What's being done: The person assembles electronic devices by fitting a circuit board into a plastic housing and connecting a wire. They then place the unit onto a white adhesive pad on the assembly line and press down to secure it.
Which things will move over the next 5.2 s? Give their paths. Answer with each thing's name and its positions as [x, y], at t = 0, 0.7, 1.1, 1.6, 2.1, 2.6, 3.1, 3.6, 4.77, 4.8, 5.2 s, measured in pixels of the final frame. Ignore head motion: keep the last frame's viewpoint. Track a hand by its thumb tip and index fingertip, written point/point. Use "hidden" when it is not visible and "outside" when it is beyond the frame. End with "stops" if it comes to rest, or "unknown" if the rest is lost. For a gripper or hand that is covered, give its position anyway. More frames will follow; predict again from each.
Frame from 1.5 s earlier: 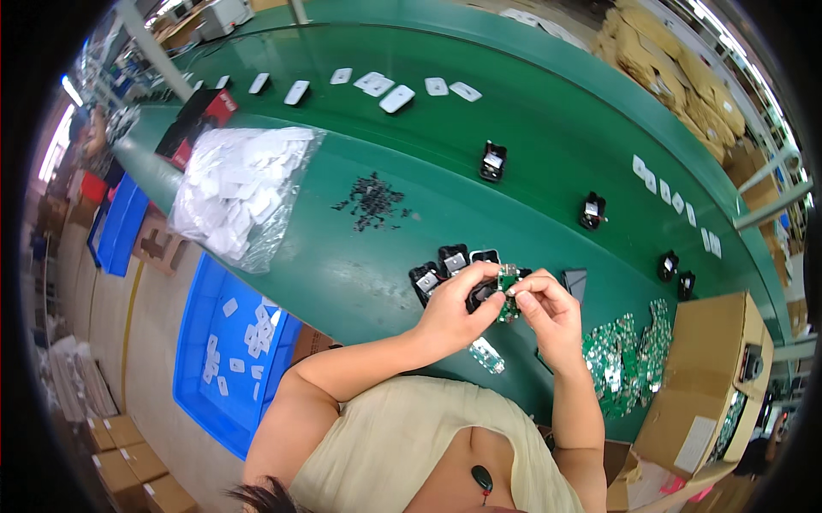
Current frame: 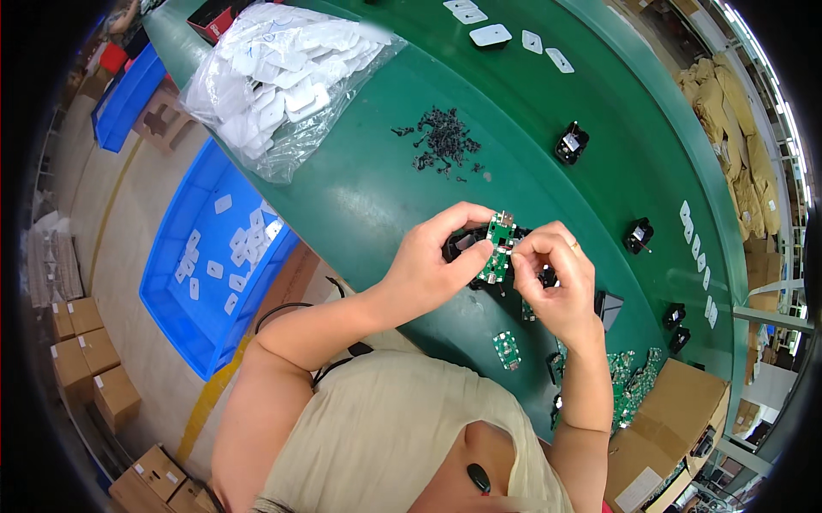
black plastic housing: [465, 246] [482, 241] [488, 231] [491, 224] [499, 234] [504, 221] [503, 234] [511, 226] [518, 250] [519, 251] [531, 238]
green circuit board: [498, 248] [508, 224] [508, 218] [514, 209] [523, 221] [525, 215] [520, 226] [513, 260] [528, 255] [527, 252] [533, 235]
left hand: [488, 243]/[495, 220] [492, 237]/[506, 208] [496, 225]/[499, 206] [501, 219]/[503, 198] [509, 232]/[511, 209] [516, 222]/[518, 199] [511, 228]/[517, 200] [517, 231]/[527, 214] [519, 257]/[532, 221] [521, 259]/[532, 224] [535, 242]/[542, 216]
right hand: [518, 255]/[524, 249] [519, 255]/[521, 238] [515, 238]/[518, 234] [519, 230]/[524, 236] [530, 232]/[532, 240] [520, 236]/[535, 208] [516, 262]/[555, 212] [512, 297]/[547, 264] [534, 266]/[540, 261] [532, 266]/[538, 262] [534, 258]/[550, 214]

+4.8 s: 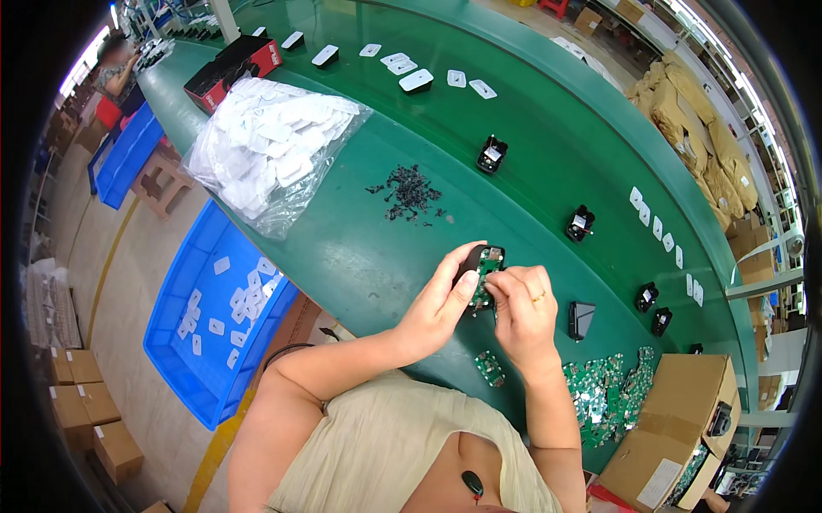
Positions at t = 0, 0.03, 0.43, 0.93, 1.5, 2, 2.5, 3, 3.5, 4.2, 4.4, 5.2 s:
black plastic housing: [478, 272] [478, 272] [489, 261] [531, 176] [530, 180] [514, 155] stops
green circuit board: [487, 274] [486, 272] [491, 259] [531, 175] [530, 179] [515, 154] stops
black plastic housing: [492, 154] [492, 154] [492, 154] [492, 154] [495, 141] [542, 159] [563, 318] [518, 341] [521, 332] [531, 334] [551, 331] [539, 271]
left hand: [474, 274]/[485, 245] [476, 275]/[485, 247] [490, 261]/[494, 240] [532, 169]/[524, 162] [494, 152]/[490, 143] [498, 166]/[502, 158] [497, 291]/[500, 287] [481, 326]/[497, 311] [548, 279]/[554, 282] [560, 298]/[564, 289] [574, 290]/[576, 283] [519, 260]/[518, 254]
right hand: [493, 282]/[495, 275] [492, 283]/[493, 276] [492, 276]/[501, 237] [527, 198]/[543, 169] [545, 170]/[529, 150] [498, 191]/[506, 171] [536, 313]/[546, 312] [640, 327]/[647, 321] [648, 334]/[662, 333] [579, 300]/[589, 284] [588, 304]/[587, 295] [558, 307]/[557, 302]

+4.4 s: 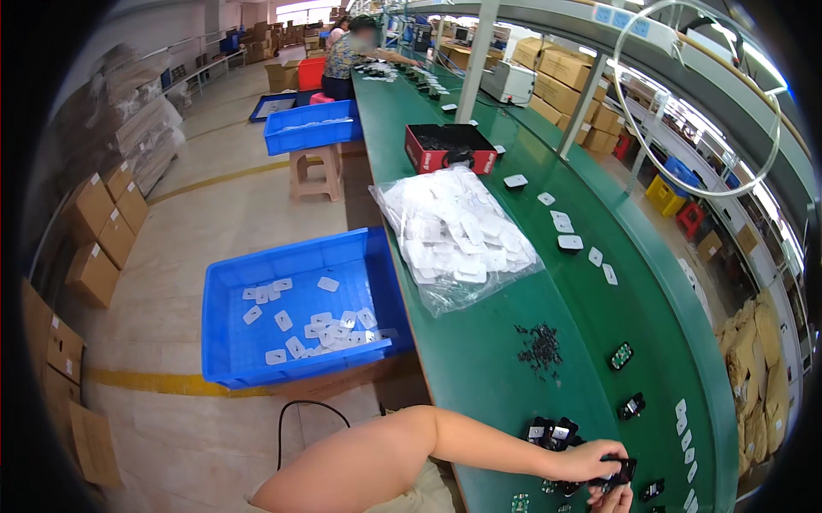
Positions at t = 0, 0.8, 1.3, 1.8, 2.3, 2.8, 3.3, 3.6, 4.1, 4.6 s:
black plastic housing: [614, 471] [583, 435] [591, 432] [591, 466] [586, 443] [584, 447] [585, 447] [586, 457] [576, 461] [575, 465]
green circuit board: hidden [604, 457] [623, 463] [609, 469] [593, 486] [597, 466] [596, 465] [596, 464] [593, 470] [591, 472]
left hand: [617, 465]/[618, 462] [589, 428]/[589, 424] [596, 429]/[601, 424] [597, 464]/[604, 463] [593, 439]/[593, 436] [589, 442]/[589, 437] [589, 444]/[592, 439] [589, 468]/[606, 451] [585, 474]/[591, 459] [583, 477]/[592, 463]
right hand: [618, 483]/[618, 477] [604, 471]/[604, 468] [622, 477]/[622, 475] [601, 472]/[608, 463] [606, 484]/[614, 471] [600, 482]/[610, 472] [600, 481]/[609, 471] [594, 478]/[603, 472] [596, 479]/[605, 474] [590, 476]/[601, 474]

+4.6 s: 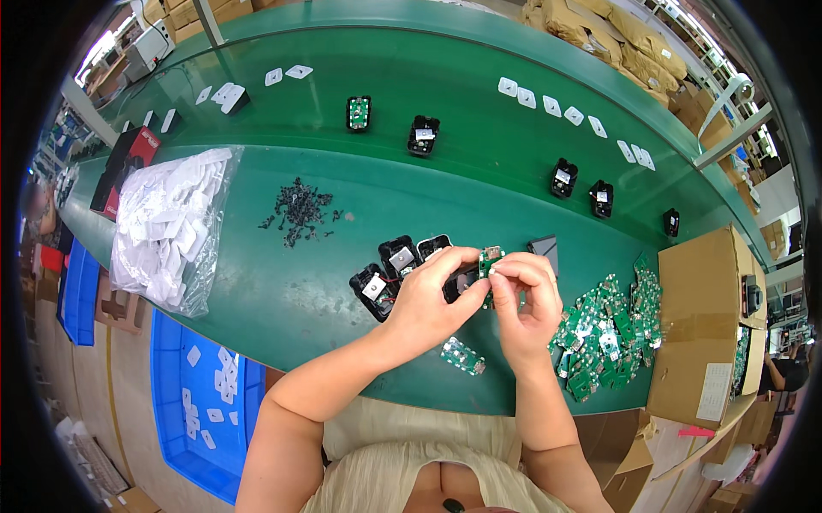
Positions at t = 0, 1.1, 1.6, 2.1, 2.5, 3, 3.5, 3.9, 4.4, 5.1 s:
black plastic housing: [461, 281] [460, 278] [461, 280] [448, 273] [458, 280] [455, 264] [458, 263] [458, 262] [463, 262] [458, 256]
green circuit board: [489, 269] [486, 267] [481, 267] [474, 270] [480, 265] [485, 263] [483, 262] [481, 263] [483, 258] [460, 287]
left hand: [486, 283]/[482, 256] [472, 275]/[476, 250] [473, 274]/[477, 248] [465, 273]/[469, 244] [464, 275]/[473, 247] [460, 275]/[476, 246] [469, 277]/[477, 248] [474, 277]/[477, 249] [477, 265]/[477, 232] [461, 257]/[463, 234]
right hand: [494, 275]/[501, 265] [492, 277]/[499, 271] [492, 283]/[497, 275] [491, 283]/[499, 277] [489, 284]/[496, 276] [487, 283]/[493, 275] [485, 282]/[493, 275] [487, 278]/[491, 274] [475, 284]/[497, 239] [464, 303]/[473, 283]

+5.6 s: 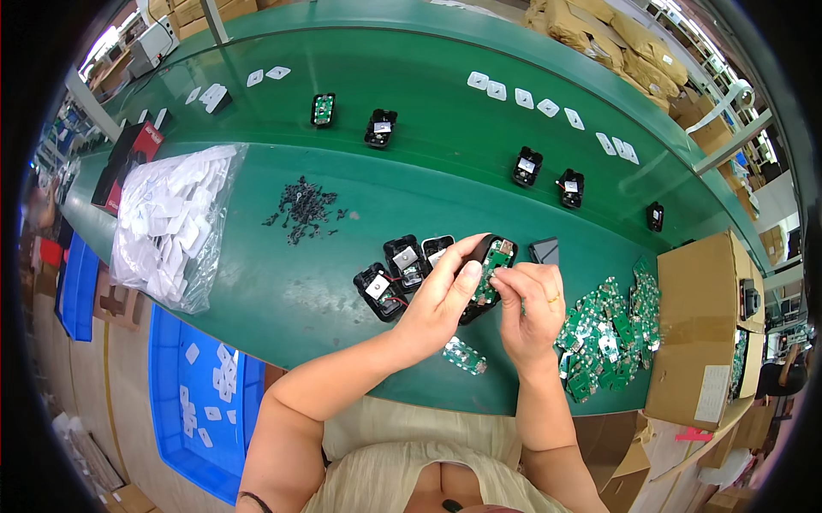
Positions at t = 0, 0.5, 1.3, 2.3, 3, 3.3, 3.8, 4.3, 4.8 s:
black plastic housing: [322, 110] [322, 110] [322, 110] hidden [544, 119] [518, 93] [457, 98] stops
black plastic housing: [485, 273] [475, 271] [437, 181] [444, 127] [461, 166] stops
green circuit board: [493, 271] [476, 268] [460, 183] hidden hidden hidden hidden hidden hidden
white adhesive pad: [478, 81] [478, 81] [478, 81] [478, 81] [461, 89] [462, 102] hidden hidden hidden
left hand: [477, 264]/[488, 236] [476, 266]/[476, 239] [442, 209]/[408, 172] [326, 112]/[316, 89] [459, 83]/[486, 75] [441, 102]/[463, 80] [434, 101]/[450, 81] [417, 105]/[444, 88] [431, 111]/[438, 86]
right hand: [493, 278]/[503, 271] [483, 277]/[507, 247] [448, 201]/[458, 157] [447, 155]/[452, 124] [541, 121]/[544, 114] [520, 102]/[524, 88] [466, 95]/[459, 84] [462, 98]/[453, 85] [454, 96]/[448, 86]

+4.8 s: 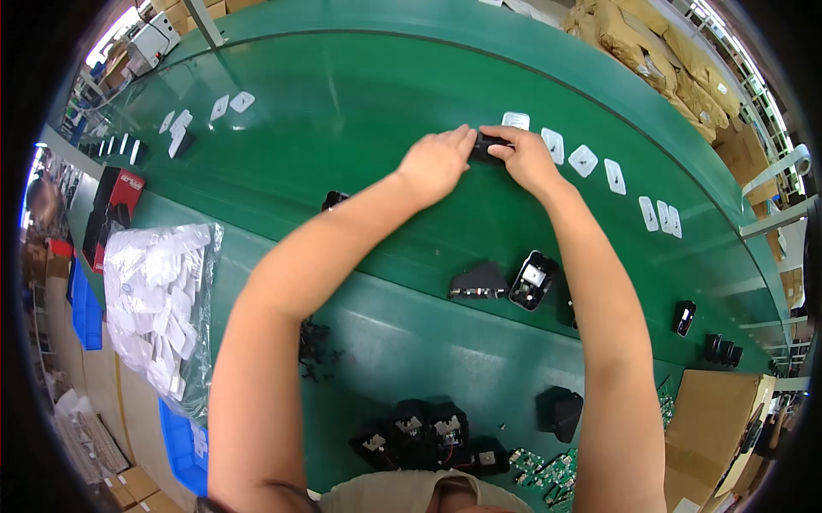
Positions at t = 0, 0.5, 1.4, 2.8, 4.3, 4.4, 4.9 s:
black plastic housing: [488, 147] [443, 157] hidden [420, 165] stops
black plastic housing: [478, 282] [476, 281] [569, 216] [537, 165] [472, 185] stops
black plastic housing: [334, 201] [334, 201] [334, 201] [334, 201] [404, 213] [415, 349] [501, 502]
white adhesive pad: hidden [456, 150] [426, 154] stops
white adhesive pad: [515, 122] [515, 122] [532, 179] [540, 175] [478, 183] stops
left hand: [461, 165]/[473, 131] [453, 134]/[448, 160] [508, 165]/[512, 159] [530, 178]/[512, 167] [396, 188]/[438, 189] [356, 275]/[457, 272] [477, 492]/[510, 460]
right hand: [493, 147]/[486, 131] [481, 288]/[485, 248] [584, 228]/[581, 197] [553, 157]/[552, 153] [417, 267]/[416, 235] [447, 395]/[444, 374] [528, 476]/[529, 473]

